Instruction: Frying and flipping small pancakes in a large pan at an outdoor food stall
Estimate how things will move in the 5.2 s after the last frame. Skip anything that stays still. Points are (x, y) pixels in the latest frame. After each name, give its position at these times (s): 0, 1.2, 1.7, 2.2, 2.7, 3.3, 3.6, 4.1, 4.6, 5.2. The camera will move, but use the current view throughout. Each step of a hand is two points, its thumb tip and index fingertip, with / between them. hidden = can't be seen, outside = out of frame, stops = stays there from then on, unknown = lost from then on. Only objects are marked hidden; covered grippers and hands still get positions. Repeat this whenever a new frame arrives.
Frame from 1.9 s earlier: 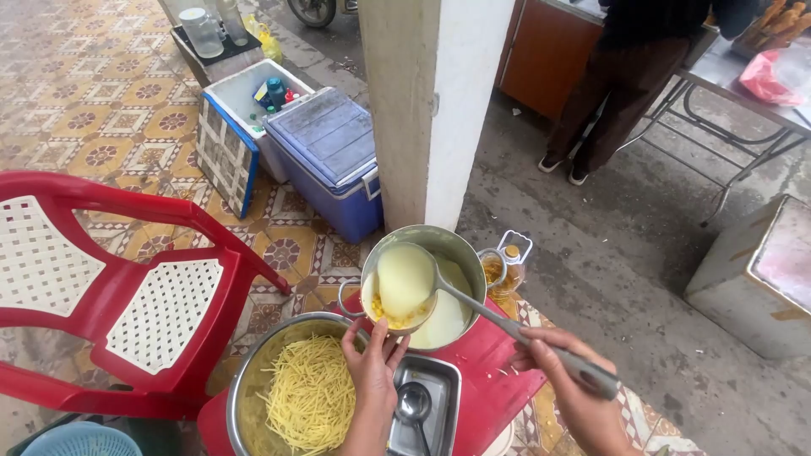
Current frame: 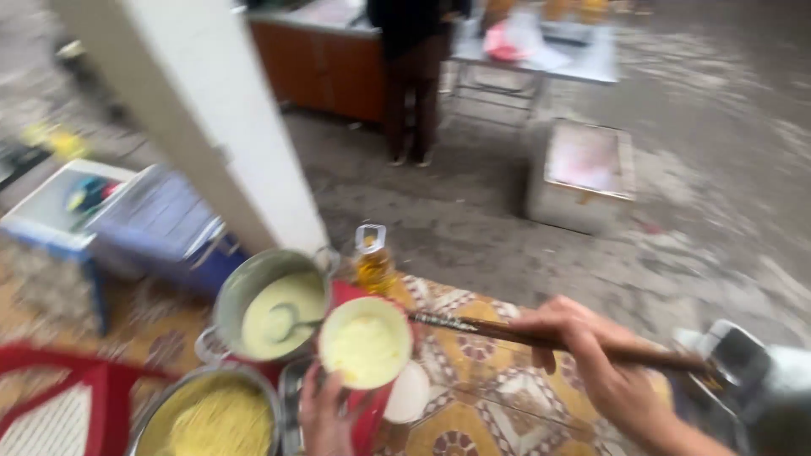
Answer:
small patterned ceramic bowl: (365, 342) outside outside outside outside outside outside outside outside outside
pair of long brown chopsticks: (558, 342) outside outside outside outside outside outside outside outside outside
left hand: (331, 388)/(317, 361) outside outside outside outside outside outside outside outside outside
right hand: (561, 324)/(517, 334) outside outside outside outside outside outside outside outside outside

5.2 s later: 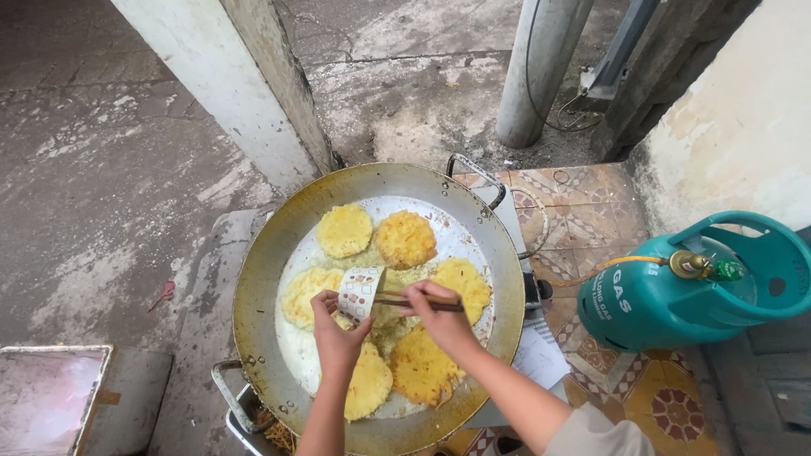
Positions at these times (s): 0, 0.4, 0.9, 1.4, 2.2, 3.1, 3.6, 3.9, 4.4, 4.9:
small patterned ceramic bowl: (361, 293) (365, 293) (340, 287) (338, 291) (346, 299) (345, 288) (328, 290) (322, 295) (330, 295) (350, 299)
pair of long brown chopsticks: (418, 300) (415, 303) (408, 303) (413, 298) (415, 334) (421, 328) (410, 337) (421, 324) (427, 335) (433, 355)
left hand: (371, 318)/(337, 298) (371, 321)/(340, 299) (354, 317)/(316, 300) (349, 319)/(311, 305) (334, 317)/(302, 308) (356, 320)/(328, 303) (342, 318)/(310, 309) (339, 322)/(299, 314) (338, 318)/(301, 314) (330, 317)/(300, 303)
right hand: (409, 293)/(405, 305) (406, 295)/(402, 305) (399, 304)/(394, 310) (407, 293)/(403, 297) (414, 340)/(398, 333) (419, 333)/(407, 329) (408, 341)/(397, 334) (420, 325)/(408, 324) (423, 337)/(412, 331) (429, 361)/(408, 347)

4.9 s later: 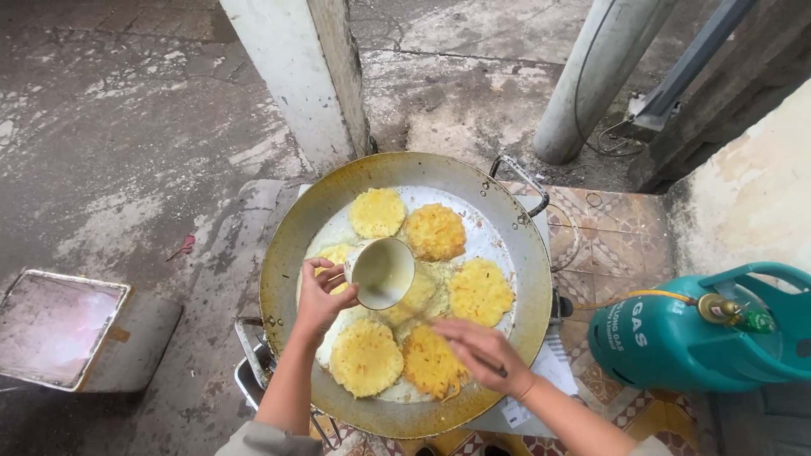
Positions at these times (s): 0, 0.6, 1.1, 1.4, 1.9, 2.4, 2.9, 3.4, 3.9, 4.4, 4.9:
small patterned ceramic bowl: (380, 274) (401, 280) (380, 275) (369, 271) (351, 270) (367, 275) (385, 267) (388, 270) (329, 291) (352, 293) outside
pair of long brown chopsticks: (456, 339) (457, 322) (479, 327) (461, 322) (422, 329) (436, 314) (448, 315) (447, 305) (424, 312) (449, 301) (453, 357)
left hand: (359, 287)/(333, 269) (402, 310)/(383, 286) (389, 306)/(359, 288) (377, 301)/(346, 289) (359, 295)/(326, 286) (350, 290)/(322, 276) (385, 294)/(363, 273) (392, 298)/(368, 278) (329, 319)/(301, 335) (344, 323)/(318, 322) outside
right hand: (452, 344)/(433, 328) (456, 317)/(448, 318) (468, 322)/(459, 317) (455, 321)/(446, 310) (417, 333)/(405, 322) (443, 333)/(423, 320) (445, 313)/(434, 307) (449, 308)/(437, 301) (422, 317)/(411, 308) (471, 286)/(456, 288) (473, 299)/(462, 340)

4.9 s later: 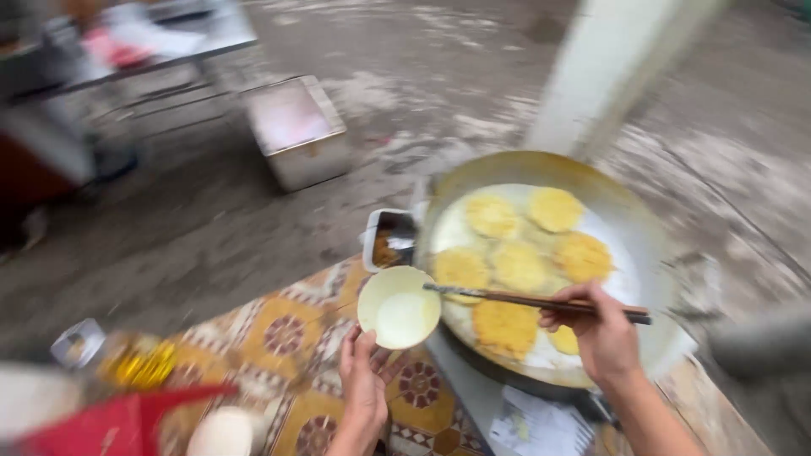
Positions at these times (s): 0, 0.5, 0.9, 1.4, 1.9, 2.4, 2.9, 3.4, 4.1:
small patterned ceramic bowl: (399, 307) outside outside outside outside outside (360, 275) (426, 304) (434, 290)
long metal ladle: hidden outside outside outside outside outside (474, 287) (548, 303) (585, 297)
pair of long brown chopsticks: (539, 303) outside outside outside outside (50, 433) (661, 427) (616, 338) (745, 411)
left hand: (372, 334)/(364, 325) outside outside outside outside outside (336, 302)/(307, 298) (415, 326)/(373, 322) (426, 311)/(386, 298)
right hand: (593, 281)/(556, 299) outside outside outside outside outside/(8, 448) (576, 365)/(559, 329) (586, 348)/(589, 332) (673, 354)/(654, 349)

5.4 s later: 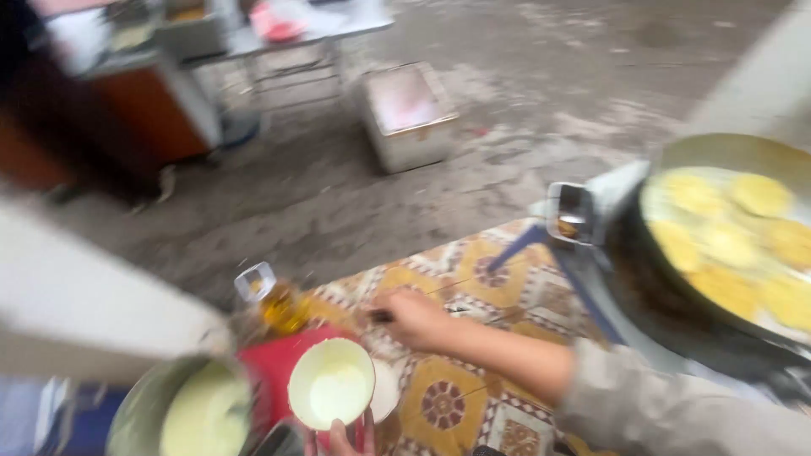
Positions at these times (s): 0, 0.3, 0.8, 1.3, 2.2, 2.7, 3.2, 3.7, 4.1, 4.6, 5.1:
small patterned ceramic bowl: (332, 384) (497, 288) (669, 286) (644, 374) hidden hidden hidden hidden hidden hidden (713, 380)
pair of long brown chopsticks: (412, 314) (791, 290) outside outside hidden hidden hidden hidden hidden hidden (720, 390)
metal tongs: (655, 220) (655, 220) (655, 220) (655, 220) (655, 220) (683, 223) (714, 227) (776, 232) (793, 222) outside outside
small round yellow pancake: (759, 195) (759, 195) (759, 195) (759, 195) (759, 195) (759, 195) (759, 195) (759, 195) (751, 189) (748, 186) (739, 186)
left hand: (336, 424)/(308, 423) (511, 316)/(476, 309) (721, 296)/(671, 284) (677, 361)/(648, 349) unknown
right hand: (388, 321)/(379, 325) outside/(766, 281) outside outside (670, 371)/(660, 362) (556, 255)/(565, 253) (726, 268)/(755, 239) (778, 246)/(785, 242) outside/(810, 230) outside outside

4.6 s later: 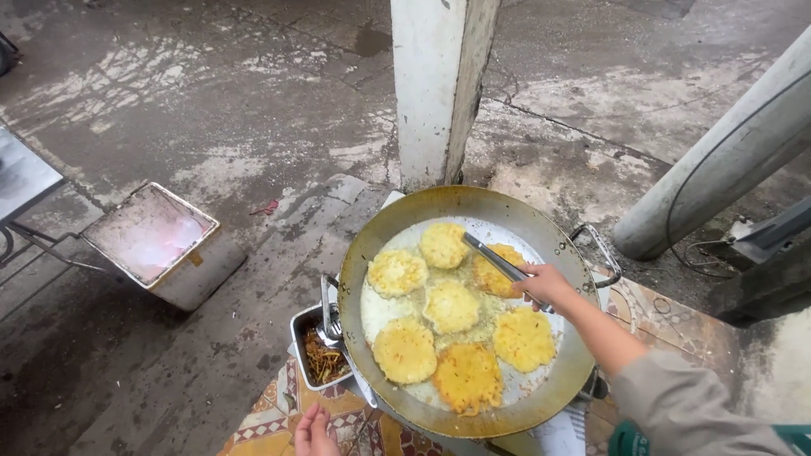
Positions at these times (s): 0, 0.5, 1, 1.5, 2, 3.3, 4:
metal tongs: (504, 267) (529, 308) (586, 295) (571, 388) (558, 371) (520, 413) (546, 410)
golden-brown pancake: (499, 271) (499, 271) (508, 255) (488, 275) stops
flat yellow pancake: (523, 338) (523, 338) (523, 338) (523, 338) (516, 323) (526, 339) (526, 339)
large golden-orange pancake: (468, 376) (468, 376) (468, 376) (468, 376) (468, 376) (476, 362) (471, 378)
left hand: (319, 415)/(319, 407) (335, 405)/(331, 390) (345, 412)/(342, 396) (339, 419)/(335, 404) (370, 407)/(368, 392) (352, 411)/(350, 397) (346, 417)/(343, 403)
right hand: (512, 288)/(520, 266) (583, 335)/(548, 303) (603, 334)/(606, 302) (641, 433)/(597, 381) (631, 410)/(576, 371) outside/(541, 412) outside/(574, 408)

